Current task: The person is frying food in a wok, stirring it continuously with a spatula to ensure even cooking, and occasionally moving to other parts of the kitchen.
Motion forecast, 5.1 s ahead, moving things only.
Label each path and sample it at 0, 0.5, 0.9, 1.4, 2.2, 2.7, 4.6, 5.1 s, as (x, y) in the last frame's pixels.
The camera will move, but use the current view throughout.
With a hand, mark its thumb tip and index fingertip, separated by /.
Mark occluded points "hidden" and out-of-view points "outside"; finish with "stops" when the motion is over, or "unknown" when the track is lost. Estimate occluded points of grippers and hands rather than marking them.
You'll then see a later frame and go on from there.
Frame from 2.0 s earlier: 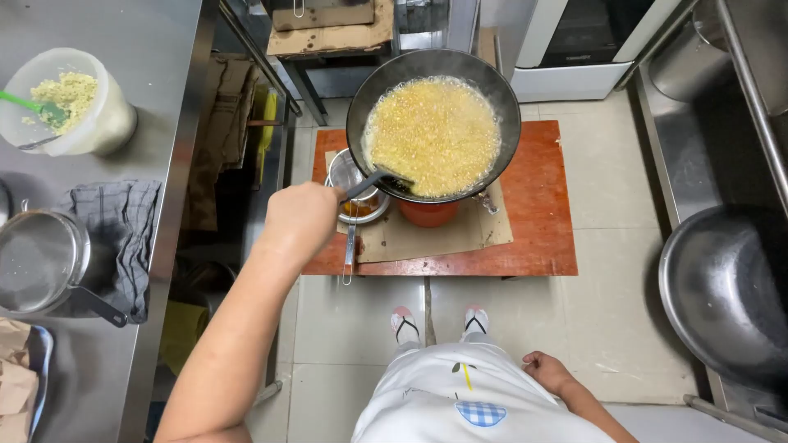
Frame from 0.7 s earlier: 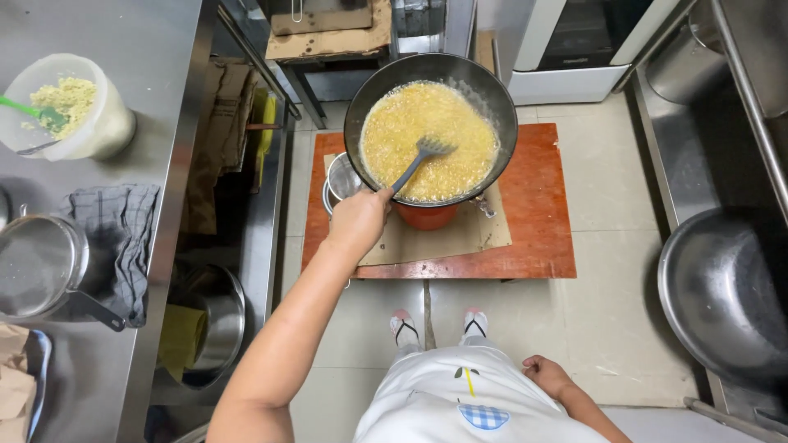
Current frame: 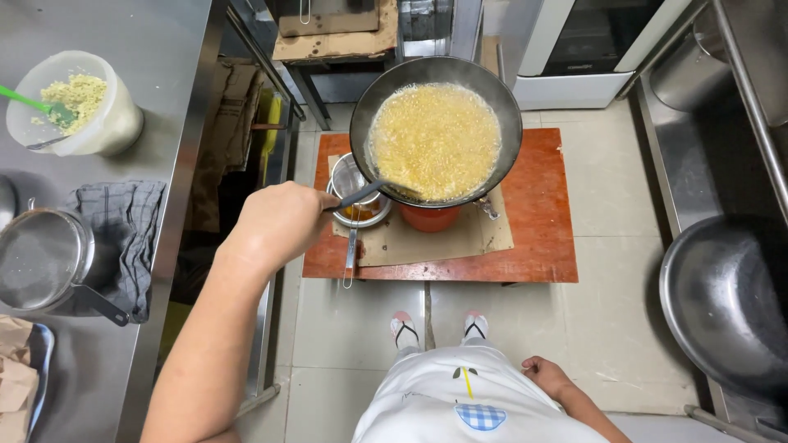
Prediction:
dark grey slotted spatula: (371, 188) (426, 182) (436, 146) (414, 156) (378, 196) (391, 155) (394, 184) (408, 139)
left hand: (307, 214)/(338, 209) (389, 215)/(400, 202) (413, 188)/(415, 170) (375, 207)/(391, 191) (318, 230)/(346, 226) (356, 191)/(372, 181) (357, 217)/(369, 209) (389, 178)/(394, 173)

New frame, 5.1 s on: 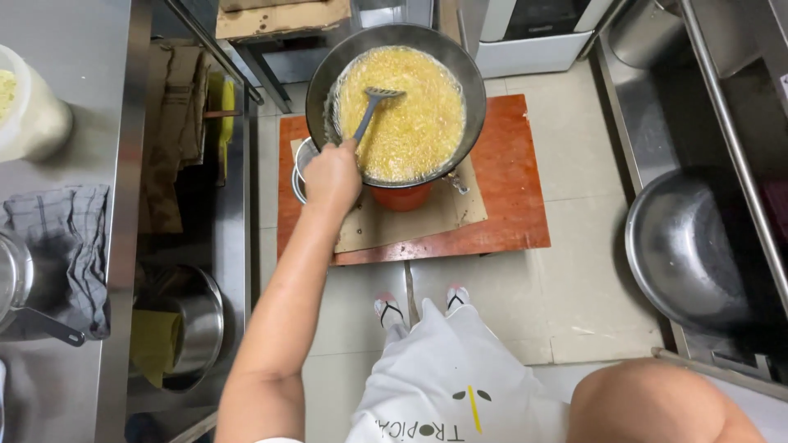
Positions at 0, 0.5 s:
dark grey slotted spatula: (367, 116) (404, 147)
left hand: (351, 160)/(356, 153) (371, 201)/(386, 181)

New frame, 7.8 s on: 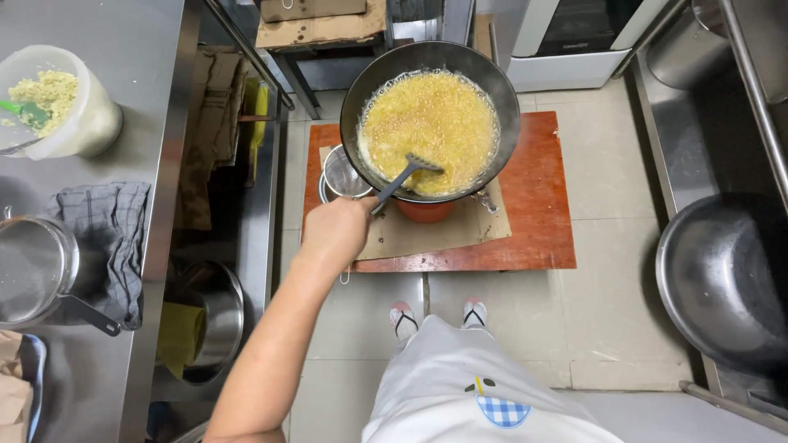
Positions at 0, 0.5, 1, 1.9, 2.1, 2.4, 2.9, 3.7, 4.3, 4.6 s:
dark grey slotted spatula: (398, 182) (425, 137) (373, 146) (381, 186) (392, 160) (403, 134) (420, 157) (346, 153) (350, 152) (346, 145)
left hand: (366, 221)/(374, 209) (403, 181)/(408, 170) (350, 191)/(356, 183) (354, 218)/(362, 217) (363, 195)/(371, 193) (382, 166)/(391, 165) (393, 194)/(402, 194) (312, 214)/(319, 193) (327, 217)/(332, 193) (328, 214)/(332, 191)

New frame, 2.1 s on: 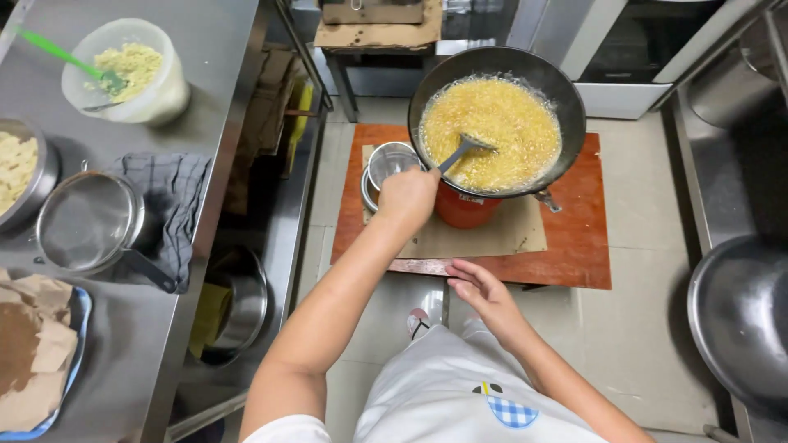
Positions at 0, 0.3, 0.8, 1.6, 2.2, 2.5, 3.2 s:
dark grey slotted spatula: (457, 154) (468, 131) (484, 154) (426, 137) (424, 139) (422, 132) (431, 140)
left hand: (424, 184)/(431, 184) (444, 160)/(452, 160) (452, 187)/(460, 189) (385, 193)/(390, 175) (393, 199)/(399, 178) (394, 196)/(399, 175) (404, 206)/(408, 185)
right hand: (458, 286)/(456, 259) (457, 288)/(454, 260) (457, 290)/(454, 263) (401, 317)/(408, 295) (396, 313)/(404, 292) stops

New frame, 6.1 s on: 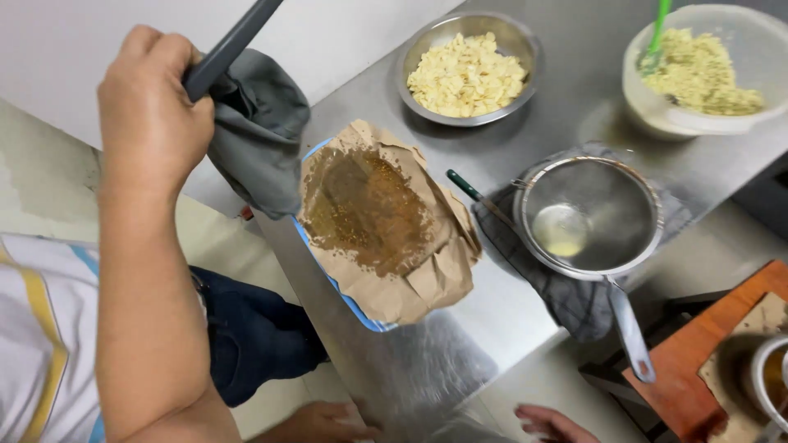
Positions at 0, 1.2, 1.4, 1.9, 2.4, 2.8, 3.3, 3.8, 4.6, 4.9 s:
dark grey slotted spatula: (246, 27) outside outside outside outside outside outside outside outside outside
plain grey cloth: (256, 133) outside outside outside outside outside outside outside outside outside
left hand: (187, 96)/(194, 82) outside outside outside outside outside outside outside outside outside
right hand: (531, 442)/(517, 405) outside outside outside outside outside outside outside outside outside

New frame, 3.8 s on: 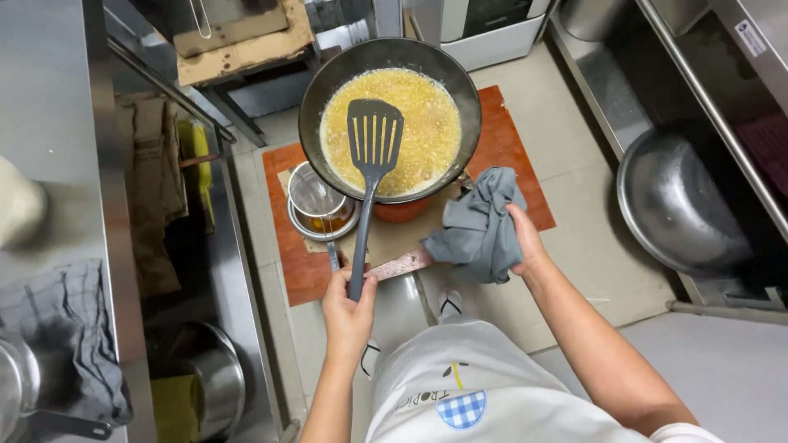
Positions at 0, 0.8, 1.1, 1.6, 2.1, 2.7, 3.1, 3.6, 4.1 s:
dark grey slotted spatula: (369, 194) (414, 189) (421, 193) (378, 193) (357, 200) (373, 137) (386, 121) (397, 173) (340, 187)
plain grey cloth: (480, 228) (484, 210) (477, 209) stops
left hand: (372, 276)/(365, 278) (407, 266)/(398, 246) (409, 265)/(406, 240) (349, 267)/(358, 236) (327, 252)/(341, 234) (354, 183)/(361, 175) (374, 173)/(377, 168) (372, 220)/(371, 213) (301, 224)/(309, 216)
right hand: (502, 195)/(489, 199) (469, 186)/(483, 176) (469, 181)/(481, 168) stops

